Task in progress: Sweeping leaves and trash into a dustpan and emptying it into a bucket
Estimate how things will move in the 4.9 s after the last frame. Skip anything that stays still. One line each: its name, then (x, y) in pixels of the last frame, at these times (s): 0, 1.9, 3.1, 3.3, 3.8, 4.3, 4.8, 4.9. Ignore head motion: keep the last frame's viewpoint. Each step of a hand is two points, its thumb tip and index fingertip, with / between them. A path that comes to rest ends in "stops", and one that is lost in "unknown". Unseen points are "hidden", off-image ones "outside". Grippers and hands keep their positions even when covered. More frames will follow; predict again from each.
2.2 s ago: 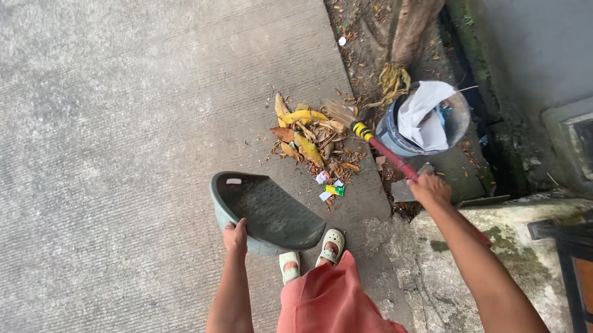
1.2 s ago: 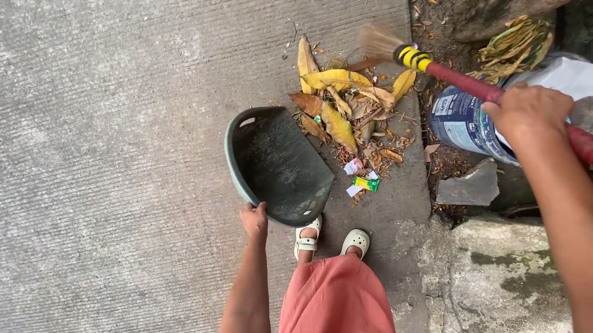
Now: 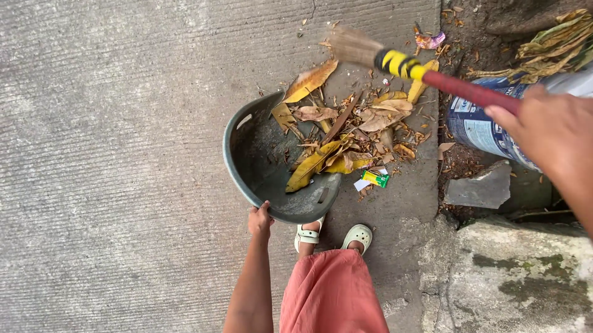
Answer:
gray-green plastic dustpan: (278, 159) (318, 150) (351, 151) (378, 165) (526, 213) outside outside outside
stick broom with red handle: (449, 85) hidden outside outside hidden outside outside outside
pile of dry leaves and litter: (338, 130) (362, 145) (433, 172) (517, 218) outside outside outside outside
crumpled white paper sheet: (570, 85) (570, 85) (570, 85) (570, 85) (570, 85) (570, 85) outside outside
left hand: (266, 201)/(267, 207) (300, 189)/(294, 195) (314, 219)/(306, 220) (324, 244)/(317, 242) (412, 304)/(379, 280) (498, 309)/(450, 288) (577, 302)/(525, 287) (590, 299)/(538, 286)

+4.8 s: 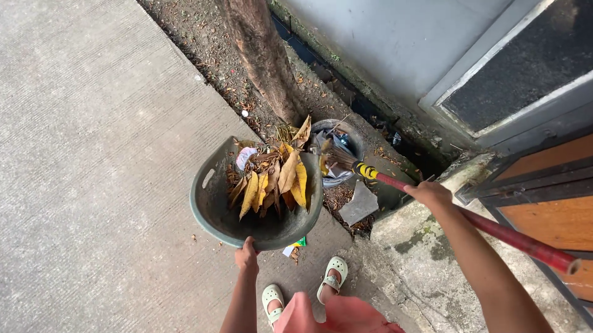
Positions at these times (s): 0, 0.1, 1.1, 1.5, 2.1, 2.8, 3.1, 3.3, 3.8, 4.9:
gray-green plastic dustpan: (255, 196) (262, 192) (294, 161) (295, 158) (300, 157) stops
stick broom with red handle: (403, 187) (404, 186) (438, 126) (404, 140) (429, 151) (393, 139) (421, 138) (415, 128) (422, 143) (407, 151)
pile of dry leaves and litter: (273, 178) (284, 170) (318, 133) (316, 126) (330, 124) (342, 130) (346, 130) (346, 134) (351, 130) (355, 122)
crumpled white paper sheet: (329, 153) (329, 149) (352, 113) (352, 113) hidden hidden hidden hidden hidden hidden
left hand: (252, 238)/(254, 245) (260, 234)/(261, 241) (292, 188)/(282, 199) (299, 181)/(293, 188) (310, 182)/(305, 190) (317, 181)/(309, 186) (317, 181)/(308, 186) (318, 180)/(310, 185) (316, 180)/(308, 185) (310, 177)/(300, 180)
right hand: (404, 185)/(421, 201) (403, 185)/(420, 198) (465, 127)/(498, 146) (425, 140)/(450, 153) (445, 153)/(464, 165) (400, 145)/(421, 148) (437, 136)/(463, 145) (438, 132)/(467, 144) (442, 143)/(466, 158) (426, 155)/(440, 170)

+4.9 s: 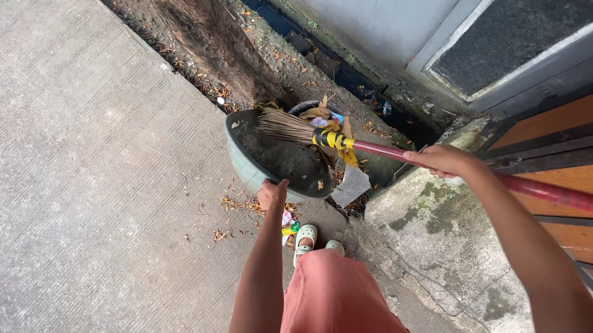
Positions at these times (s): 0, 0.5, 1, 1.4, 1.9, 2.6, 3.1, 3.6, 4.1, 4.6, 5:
gray-green plastic dustpan: (276, 157) (273, 160) (272, 159) (269, 159) (265, 161) (262, 161) (257, 164) (241, 177) (235, 199) (191, 233) (157, 263)
stick broom with red handle: (387, 152) (383, 136) (392, 134) (399, 151) (398, 166) (407, 158) (410, 154) (397, 165) (392, 150) (316, 215) (298, 259)
left hand: (286, 184)/(277, 186) (282, 184)/(274, 190) (280, 184)/(272, 189) (274, 188)/(267, 193) (266, 188)/(260, 193) (257, 188)/(254, 193) (252, 189)/(248, 193) (236, 203)/(231, 205) (225, 221)/(226, 226) (179, 259)/(186, 264) (152, 292)/(154, 298)
right hand: (409, 157)/(427, 171) (402, 139)/(434, 158) (412, 136)/(445, 152) (427, 148)/(453, 160) (427, 159)/(457, 167) (436, 156)/(473, 160) (430, 155)/(459, 165) (396, 164)/(417, 162) (409, 153)/(445, 152) (337, 231)/(355, 233) (296, 268)/(318, 264)

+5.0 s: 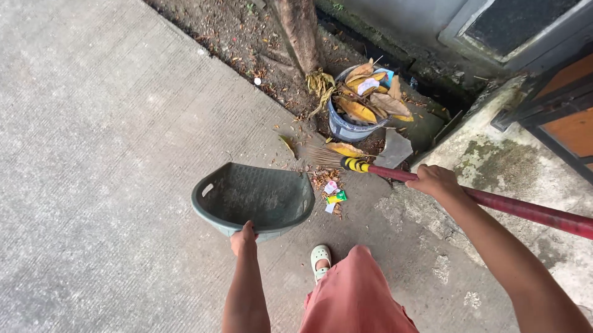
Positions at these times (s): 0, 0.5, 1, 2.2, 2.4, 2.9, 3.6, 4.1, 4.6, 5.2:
gray-green plastic dustpan: (253, 201) (269, 219) (277, 230) (281, 212) (281, 210) (267, 218) (263, 215) (264, 213) (277, 212) (283, 214)
stick broom with red handle: (403, 176) (399, 170) (390, 177) (340, 176) (328, 187) (319, 150) (309, 152) (321, 174) (330, 184) (372, 179)
long yellow leaf: (345, 149) (345, 149) (333, 154) (281, 168) (268, 176) (263, 180) (263, 180) (263, 180) (268, 182) (272, 198)
left hand: (253, 226)/(252, 234) (267, 250)/(264, 256) (276, 258)/(275, 264) (278, 242)/(277, 247) (275, 238)/(277, 246) (261, 248)/(265, 254) (262, 247)/(259, 251) (266, 246)/(261, 248) (277, 245)/(270, 246) (278, 247)/(272, 248)
right hand: (405, 180)/(423, 179) (395, 175)/(411, 171) (387, 181)/(399, 175) (341, 179)/(355, 180) (335, 189)/(352, 186) (319, 153)/(334, 155) (308, 155)/(324, 154) (330, 176)/(347, 176) (334, 187)/(347, 187) (376, 181)/(388, 185)

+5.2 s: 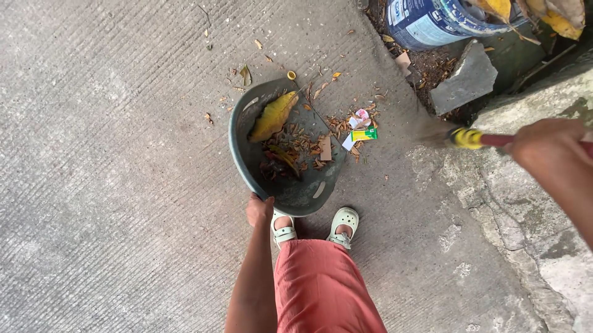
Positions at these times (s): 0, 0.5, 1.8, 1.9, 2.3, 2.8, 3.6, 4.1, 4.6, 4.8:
gray-green plastic dustpan: (287, 148) (286, 150) (286, 149) (289, 149) (289, 149) (294, 153) (364, 138) outside outside outside
stick broom with red handle: (500, 141) (451, 110) (406, 149) (420, 133) (419, 114) (525, 140) hidden hidden hidden hidden
green and yellow wrapper: (364, 135) (297, 102) (279, 149) (278, 151) (283, 147) (281, 148) (315, 110) (537, 37) outside outside
long yellow leaf: (274, 117) (271, 117) (265, 139) (266, 138) (270, 138) (264, 139) (290, 72) outside outside outside
left hand: (271, 199)/(261, 197) (265, 193)/(262, 200) (269, 192)/(265, 202) (270, 192)/(264, 203) (272, 191)/(266, 199) (260, 202)/(252, 211) (214, 226)/(202, 215) (443, 167)/(394, 171) (578, 125)/(526, 137) outside/(551, 117)
right hand: (509, 146)/(536, 164) (473, 122)/(518, 140) (432, 158)/(467, 162) (452, 143)/(493, 151) (422, 120)/(456, 133) (567, 170)/outside unknown

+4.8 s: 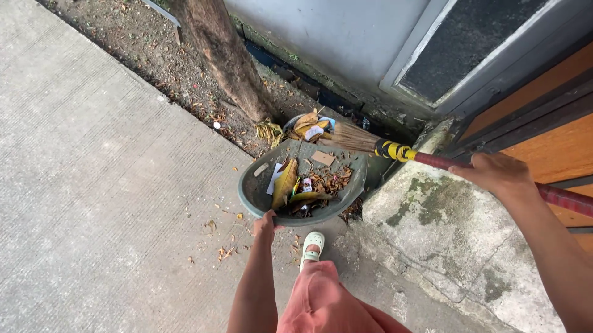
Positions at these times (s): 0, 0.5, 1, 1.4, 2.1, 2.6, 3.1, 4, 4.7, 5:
gray-green plastic dustpan: (303, 182) (305, 158) (304, 156) (305, 155) (307, 160) (303, 157) (300, 154) (296, 158) (294, 168) (292, 177)
stick broom with red handle: (439, 162) (414, 113) (401, 93) (388, 75) (377, 92) (385, 90) (388, 99) (399, 79) (387, 97) (394, 111)
green and yellow wrapper: (296, 186) (294, 151) (284, 133) (277, 119) (283, 113) (283, 113) (283, 113) hidden hidden hidden
long yellow leaf: (285, 183) (288, 159) (287, 144) (281, 140) (284, 126) (288, 113) hidden hidden hidden (296, 134)
left hand: (273, 214)/(273, 222) (277, 185)/(281, 192) (274, 169)/(274, 173) (273, 166)/(273, 170) (276, 168)/(273, 173) (271, 162)/(266, 170) (267, 157)/(260, 166) (264, 162)/(257, 169) (264, 178)/(253, 185) (260, 186)/(249, 193)
right hand: (448, 166)/(481, 180) (420, 113)/(444, 121) (407, 91)/(427, 96) (396, 71)/(421, 72) (383, 89)/(406, 92) (392, 87)/(414, 89) (395, 96)/(413, 100) (404, 74)/(432, 77) (393, 95)/(418, 96) (396, 109)/(419, 111)

